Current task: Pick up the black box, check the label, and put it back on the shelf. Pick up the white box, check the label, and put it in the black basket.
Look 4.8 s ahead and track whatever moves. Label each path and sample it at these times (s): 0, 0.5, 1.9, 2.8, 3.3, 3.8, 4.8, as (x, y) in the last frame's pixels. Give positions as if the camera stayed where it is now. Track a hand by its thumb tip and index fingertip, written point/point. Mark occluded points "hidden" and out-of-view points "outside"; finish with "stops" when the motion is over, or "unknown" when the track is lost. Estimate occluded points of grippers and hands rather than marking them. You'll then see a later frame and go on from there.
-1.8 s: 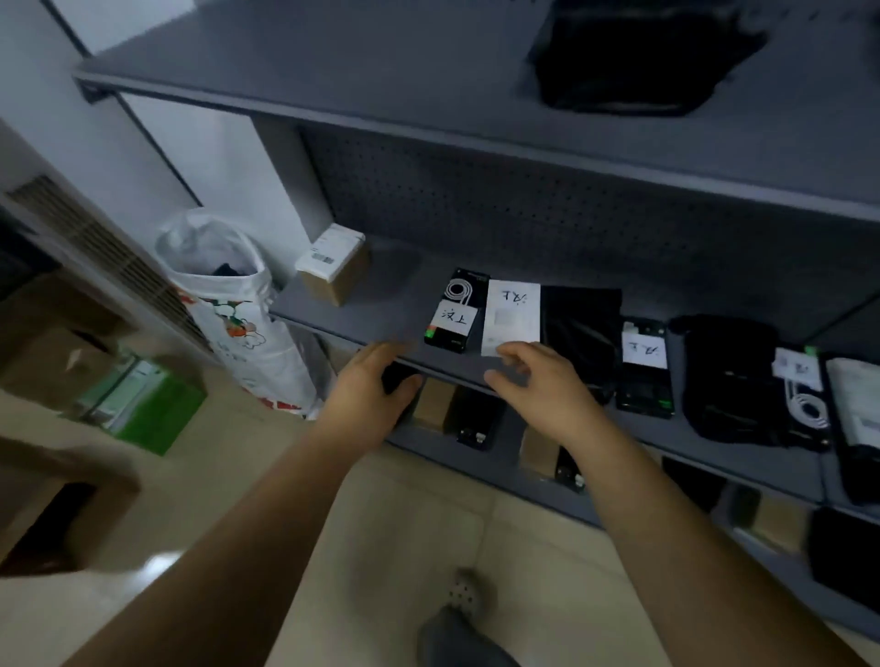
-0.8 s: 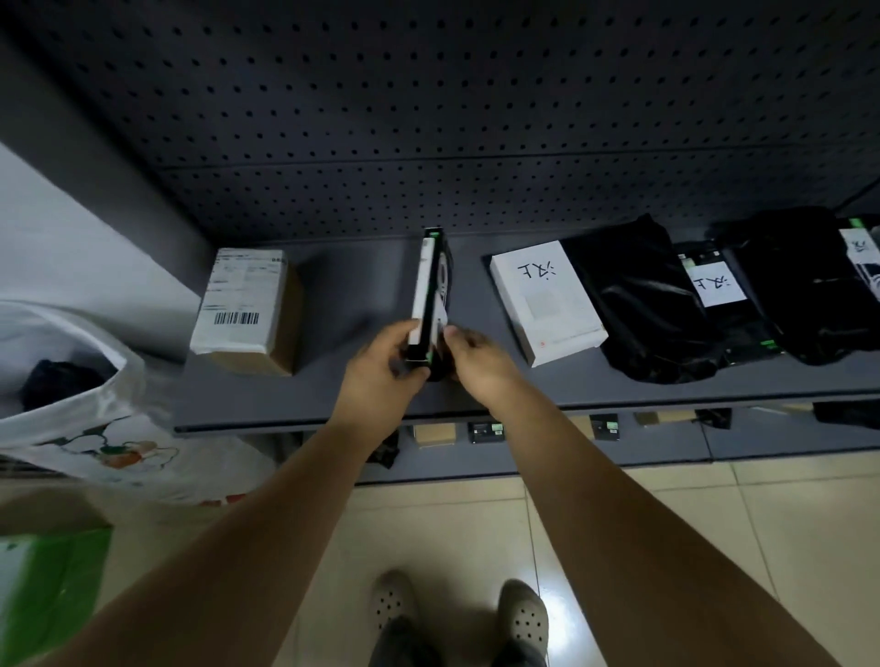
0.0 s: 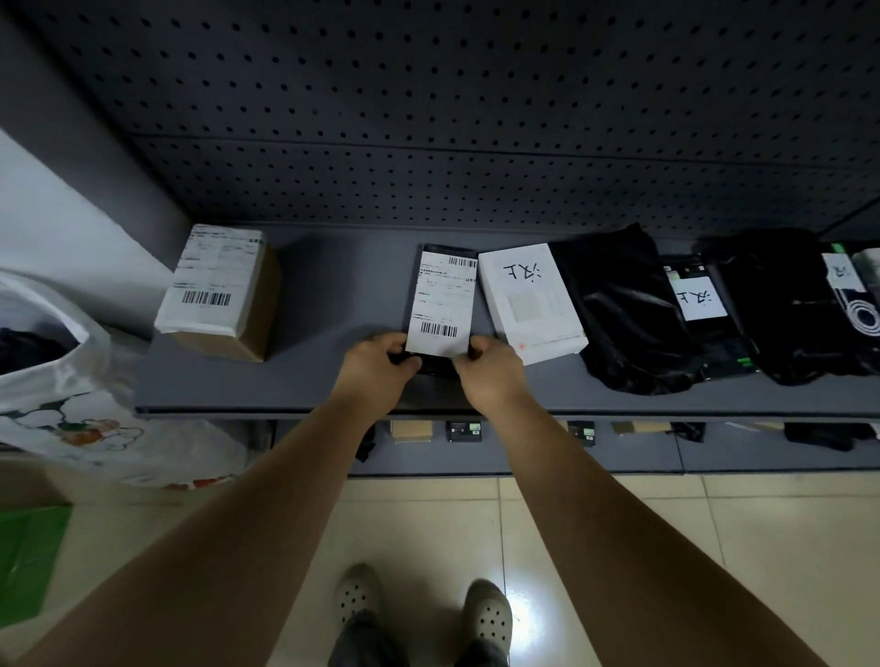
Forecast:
slim black cable box: (443, 308) (448, 270) (380, 299) stops
flat white box: (531, 303) (531, 303) (531, 303) (502, 294) (517, 291) (510, 312) (505, 291)
left hand: (414, 357)/(413, 340) (395, 357)/(387, 332) (350, 353)/(347, 327) (496, 356)/(481, 304) (509, 360)/(498, 326) (493, 349)/(481, 310) (464, 305)/(463, 285)
right hand: (460, 352)/(454, 350) (464, 356)/(462, 319) (399, 338)/(426, 325) (528, 319)/(516, 326) (534, 324)/(523, 319) (543, 342)/(539, 333) (573, 315)/(567, 310)

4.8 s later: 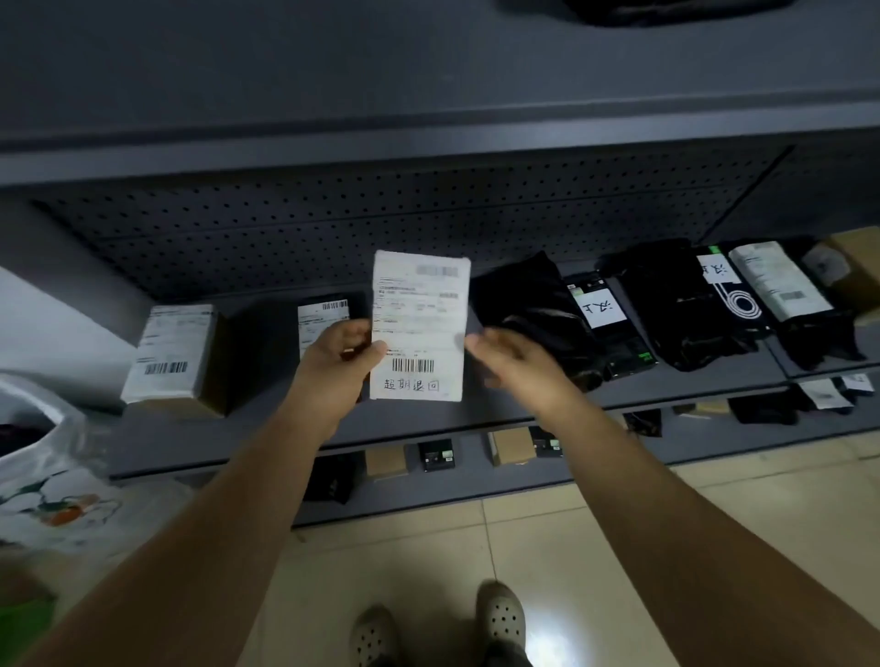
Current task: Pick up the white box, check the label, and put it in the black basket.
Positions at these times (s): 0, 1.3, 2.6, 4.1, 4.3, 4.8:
flat white box: (419, 326) outside hidden hidden outside outside
right hand: (468, 339)/(472, 335) outside unknown

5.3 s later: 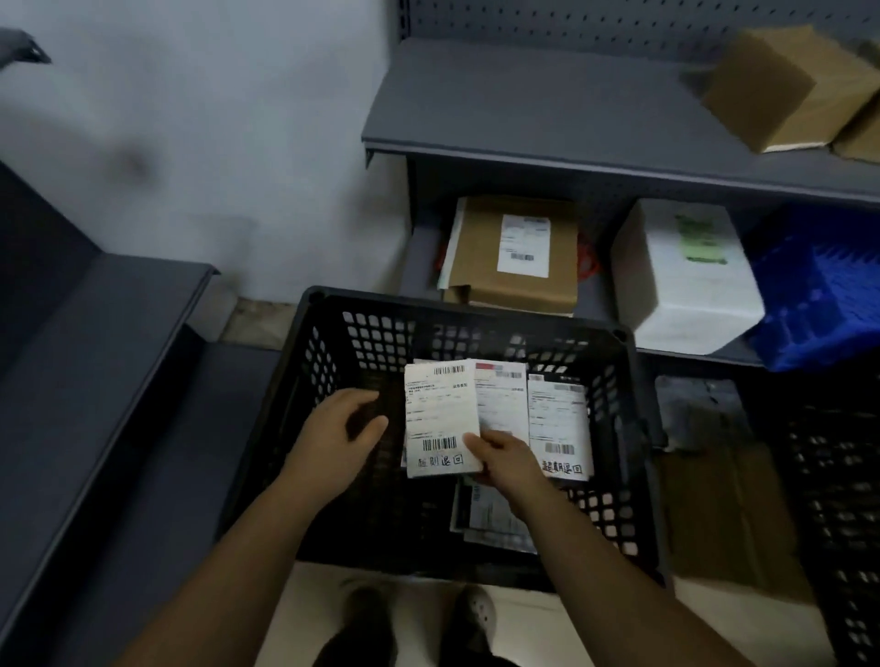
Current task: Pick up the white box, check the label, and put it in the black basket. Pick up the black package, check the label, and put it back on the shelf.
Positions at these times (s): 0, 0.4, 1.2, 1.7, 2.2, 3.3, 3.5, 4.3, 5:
flat white box: (441, 417) (436, 401) (405, 460) hidden hidden hidden hidden hidden hidden
left hand: (382, 421)/(380, 397) (362, 410)/(363, 391) (233, 502)/(231, 464) unknown
right hand: (465, 437)/(465, 436) (456, 415)/(473, 418) (346, 471)/(356, 416) unknown

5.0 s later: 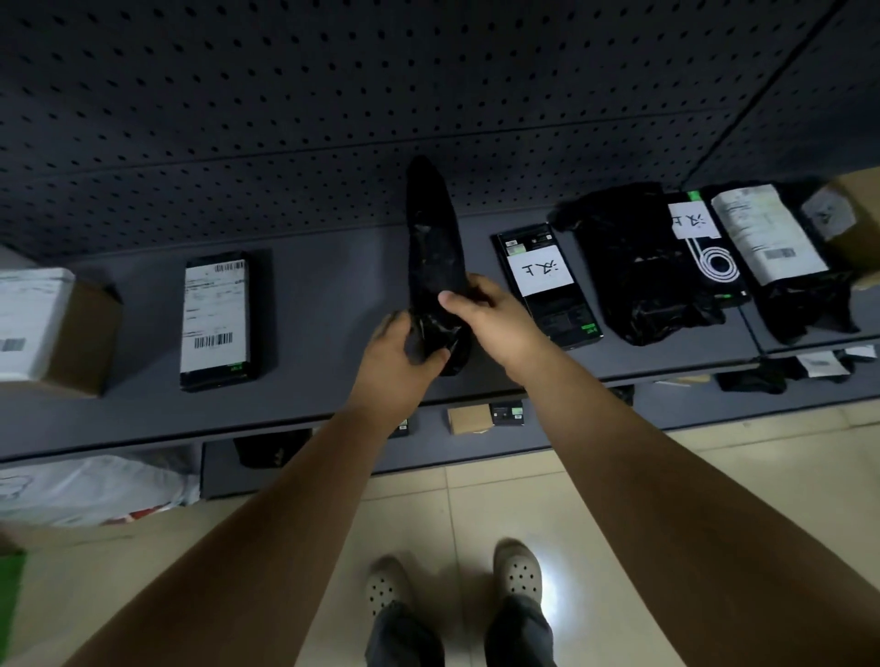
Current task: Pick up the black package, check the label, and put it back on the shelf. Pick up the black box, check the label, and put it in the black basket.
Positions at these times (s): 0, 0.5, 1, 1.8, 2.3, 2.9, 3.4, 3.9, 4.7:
black plastic package with partly covered label: (436, 265) (463, 281) (443, 276) (431, 233) (412, 255) (423, 265) stops
slim black box with green corner: (546, 286) (546, 286) (546, 286) (546, 286) (546, 286) (547, 282) (541, 288) (542, 274) (557, 227)
left hand: (444, 347)/(427, 306) (433, 312)/(420, 290) (416, 345)/(415, 328) (368, 365)/(335, 309) (347, 359)/(325, 308) (452, 335)/(436, 292) (559, 354)/(531, 308) (549, 353)/(538, 312) (561, 293)/(548, 224)
right hand: (443, 292)/(443, 285) (500, 289)/(506, 307) (470, 338)/(475, 312) (470, 333)/(468, 290) (443, 327)/(440, 302) (538, 289)/(557, 275) (578, 321)/(569, 290) (559, 295)/(550, 291) (613, 284)/(619, 258)

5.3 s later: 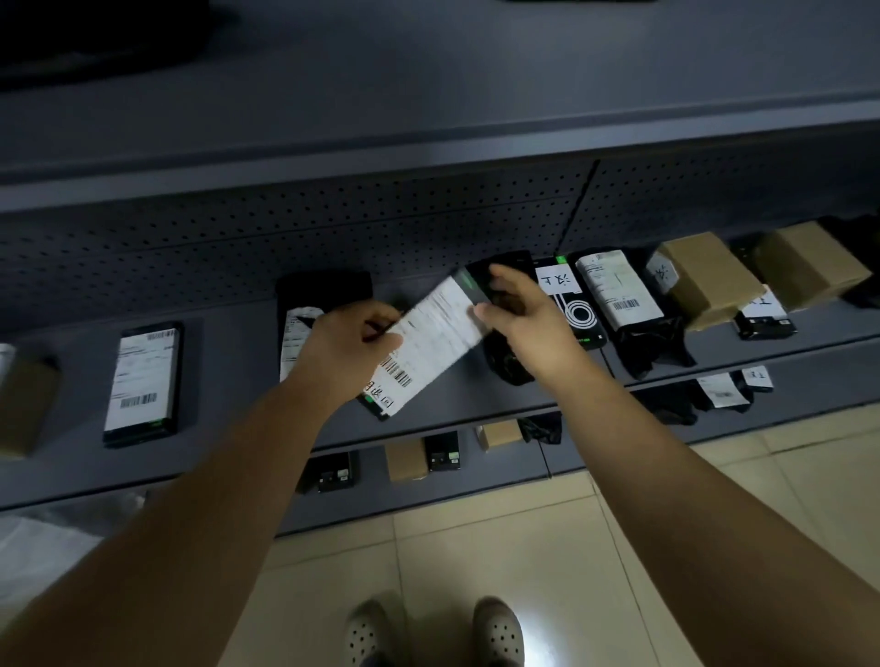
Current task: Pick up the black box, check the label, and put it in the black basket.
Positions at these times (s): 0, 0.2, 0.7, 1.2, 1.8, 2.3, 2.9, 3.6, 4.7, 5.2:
slim black box with green corner: (426, 341) (395, 320) (434, 337) outside hidden hidden hidden hidden outside outside
left hand: (394, 332)/(400, 317) (367, 329)/(363, 318) (356, 371)/(360, 341) outside/(309, 660) unknown
right hand: (476, 308)/(484, 270) (435, 354)/(437, 348) (454, 387)/(439, 387) outside unknown

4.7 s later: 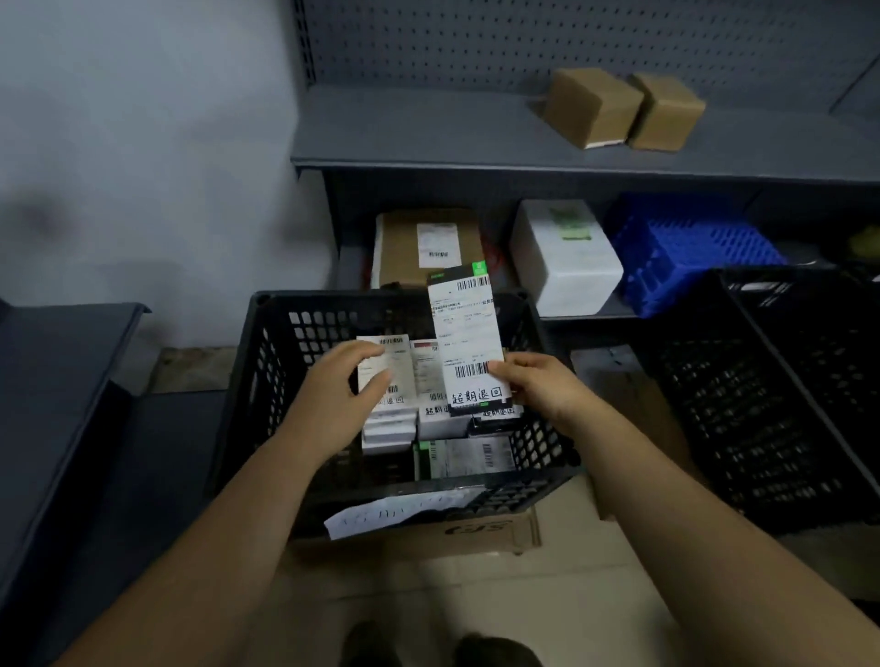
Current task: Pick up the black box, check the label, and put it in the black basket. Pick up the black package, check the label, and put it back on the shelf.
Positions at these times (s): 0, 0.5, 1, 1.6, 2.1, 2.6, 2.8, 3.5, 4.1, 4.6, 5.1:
slim black box with green corner: (469, 338) (473, 458) (473, 468) (470, 462) hidden hidden hidden hidden hidden hidden hidden
left hand: (389, 372)/(388, 348) (407, 411)/(402, 398) (409, 419)/(407, 406) (365, 409)/(364, 386) outside unknown
right hand: (489, 368)/(486, 379) (497, 451)/(487, 433) (503, 440)/(489, 438) (437, 397)/(437, 374) outside unknown

